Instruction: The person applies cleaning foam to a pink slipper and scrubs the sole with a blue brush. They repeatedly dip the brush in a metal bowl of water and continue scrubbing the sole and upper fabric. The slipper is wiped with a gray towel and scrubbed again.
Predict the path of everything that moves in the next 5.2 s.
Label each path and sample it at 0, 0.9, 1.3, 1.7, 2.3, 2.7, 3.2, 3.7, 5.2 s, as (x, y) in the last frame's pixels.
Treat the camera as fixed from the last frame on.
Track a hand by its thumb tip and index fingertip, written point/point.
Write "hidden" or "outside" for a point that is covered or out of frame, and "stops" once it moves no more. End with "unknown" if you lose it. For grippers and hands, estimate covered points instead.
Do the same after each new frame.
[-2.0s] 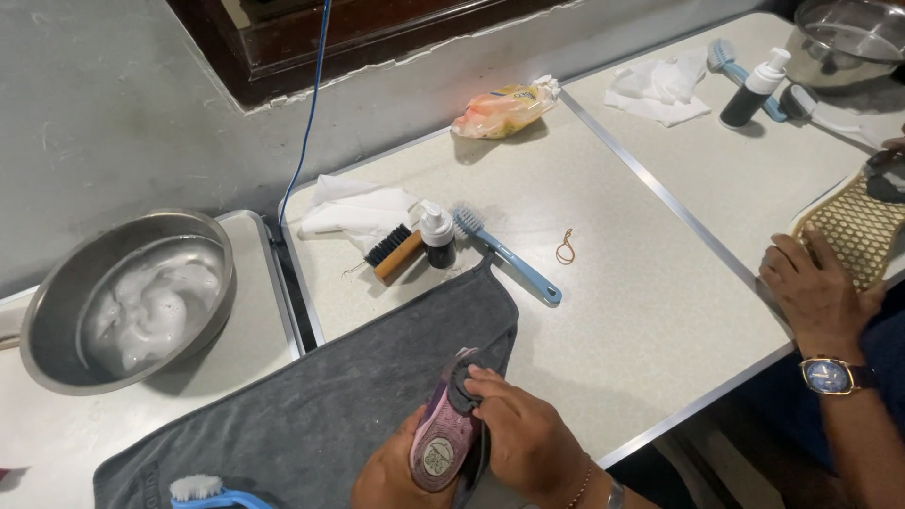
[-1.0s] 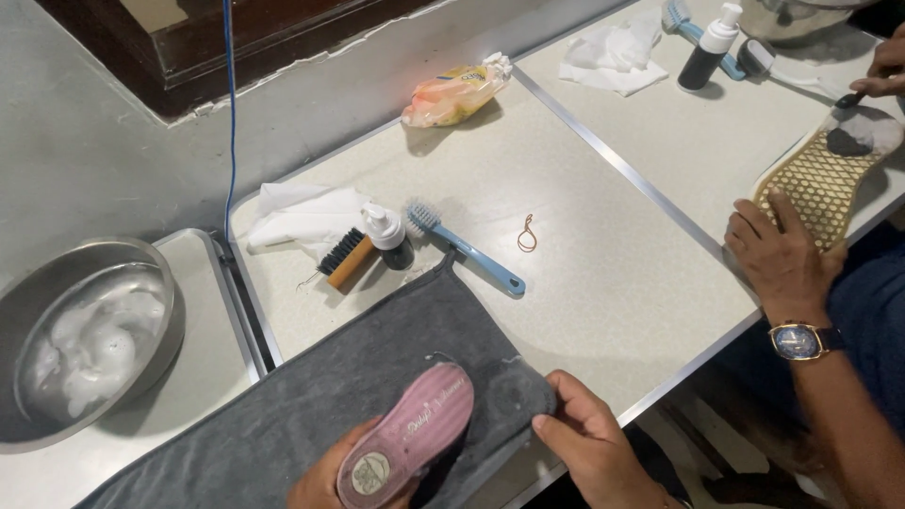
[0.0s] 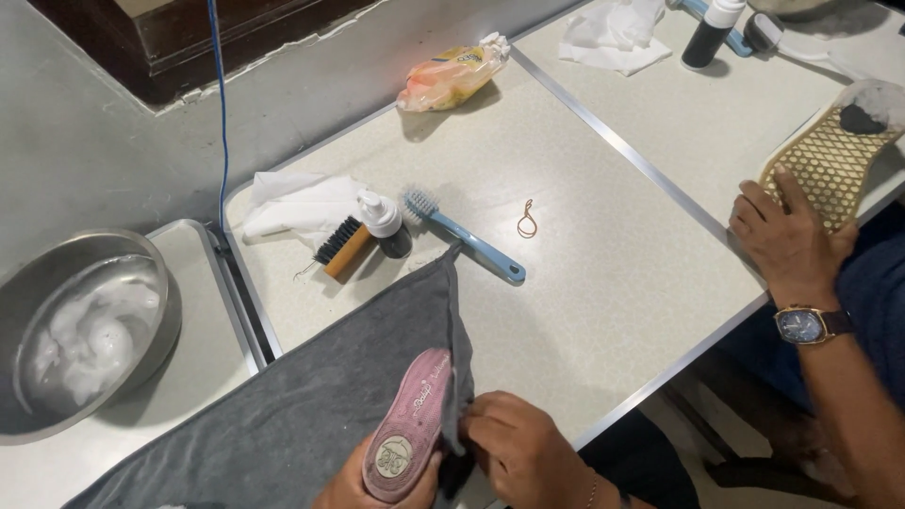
pink slipper: (412, 423) outside outside outside (356, 486) (331, 497) (322, 495) (314, 491) (307, 488)
gray towel with printed lettering: (301, 421) (339, 437) stops
bright blue double-sided brush: outside outside outside (189, 480) (437, 390) (411, 400) (420, 407) (400, 426) (361, 414)
left hand: (425, 459)/(418, 438) outside outside unknown
right hand: (485, 422)/(466, 423) outside/(446, 489) outside (316, 491)/(307, 480) (511, 474)/(491, 409) (475, 489)/(459, 416) (485, 453)/(469, 414) (469, 478)/(447, 424) (441, 460)/(419, 401)

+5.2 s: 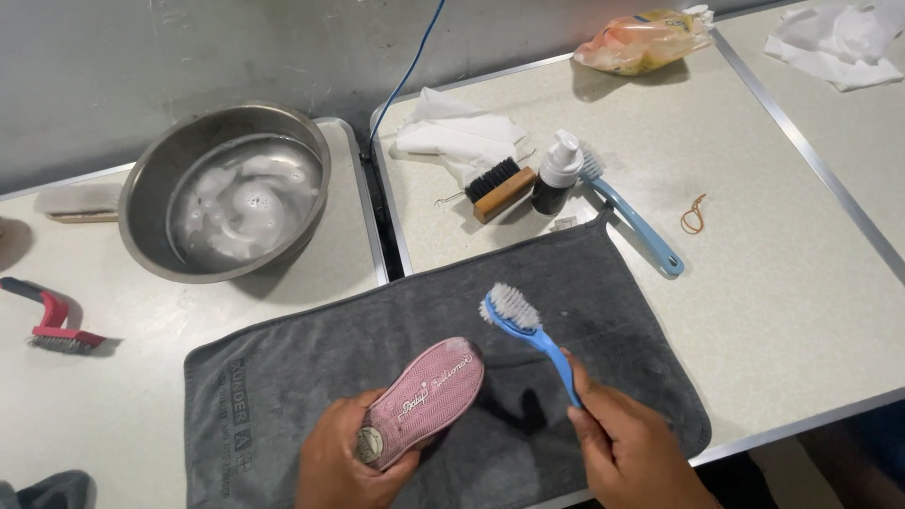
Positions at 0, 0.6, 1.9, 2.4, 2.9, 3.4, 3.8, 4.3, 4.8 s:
pink slipper: (420, 403) (419, 398) (415, 389) (415, 391) (419, 393) (433, 403) (440, 406) (443, 399) (428, 386)
bright blue double-sided brush: (549, 348) (535, 367) (526, 407) (525, 427) (506, 413) (500, 403) (515, 364) (518, 337) (522, 366)
left hand: (415, 447)/(391, 395) (422, 439)/(392, 393) (424, 433)/(390, 390) (421, 436)/(387, 391) (424, 441)/(392, 394) (434, 447)/(396, 401) (437, 444)/(398, 404) (436, 442)/(399, 406) (440, 434)/(392, 409)
right hand: (570, 420)/(556, 357) (563, 431)/(547, 369) (576, 458)/(556, 386) (578, 478)/(558, 405) (560, 469)/(530, 400) (552, 456)/(523, 386) (560, 432)/(530, 362) (559, 416)/(526, 348) (574, 452)/(538, 378)

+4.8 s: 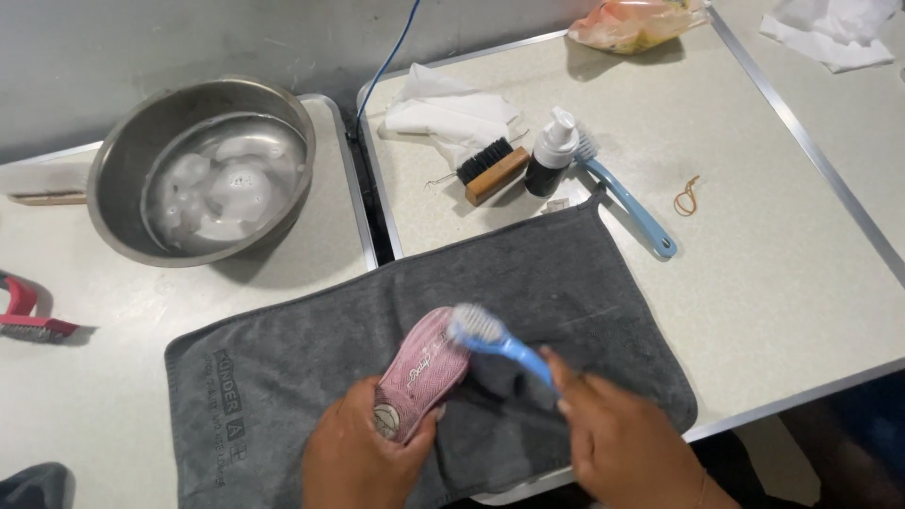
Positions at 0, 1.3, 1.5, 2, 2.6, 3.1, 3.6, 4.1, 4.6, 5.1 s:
bright blue double-sided brush: (518, 352) (531, 350) (524, 360) (493, 424) (494, 411) (499, 344) (512, 326) (513, 318) (502, 324) (497, 364)
right hand: (570, 436)/(534, 364) (570, 427)/(545, 356) (572, 438)/(541, 368) (562, 460)/(528, 386) (568, 445)/(529, 371) (556, 411)/(526, 345) (549, 397)/(520, 334) (551, 390)/(519, 330) (551, 396)/(521, 338) (556, 412)/(525, 349)

